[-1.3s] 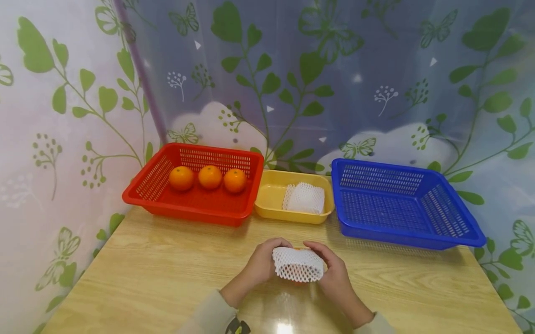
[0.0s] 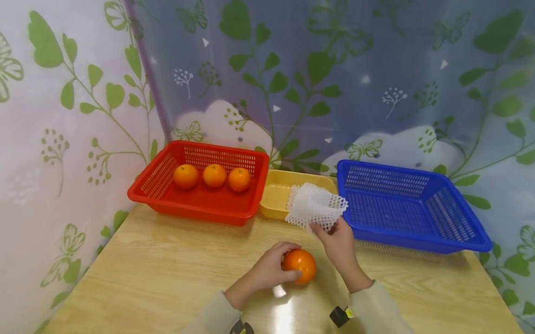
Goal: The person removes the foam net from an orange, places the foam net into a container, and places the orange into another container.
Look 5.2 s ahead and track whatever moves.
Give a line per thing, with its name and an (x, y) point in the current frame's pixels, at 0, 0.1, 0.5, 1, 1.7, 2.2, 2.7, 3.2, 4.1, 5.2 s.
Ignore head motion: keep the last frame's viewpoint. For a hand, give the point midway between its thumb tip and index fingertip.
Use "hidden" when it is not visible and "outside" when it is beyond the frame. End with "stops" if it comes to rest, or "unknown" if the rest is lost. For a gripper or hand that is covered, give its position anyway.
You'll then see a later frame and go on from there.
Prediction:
white foam net: (317, 208) (315, 203) (306, 183) (301, 185) (303, 190) stops
orange: (298, 266) (298, 266) (300, 266) (299, 267) (297, 268) (294, 268) (292, 268) (278, 263) (232, 219) (186, 172)
left hand: (300, 255) (300, 256) (300, 255) (301, 256) (299, 258) (297, 259) (293, 260) (282, 251) (229, 200) (195, 167)
right hand: (313, 215) (311, 209) (306, 192) (309, 182) (300, 197) (296, 201) (296, 201) (282, 193) (251, 198) unknown

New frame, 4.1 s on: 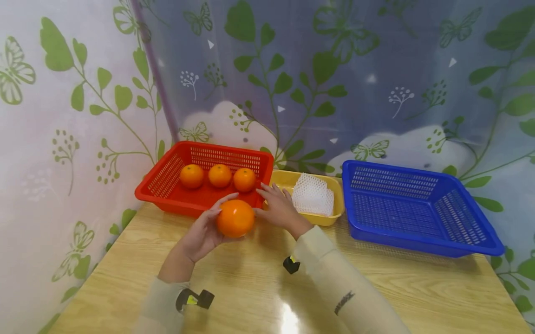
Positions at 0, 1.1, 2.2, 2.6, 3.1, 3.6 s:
orange: (236, 219) (192, 172) (187, 187) (187, 189) stops
left hand: (233, 200) (201, 167) (197, 183) (198, 185) stops

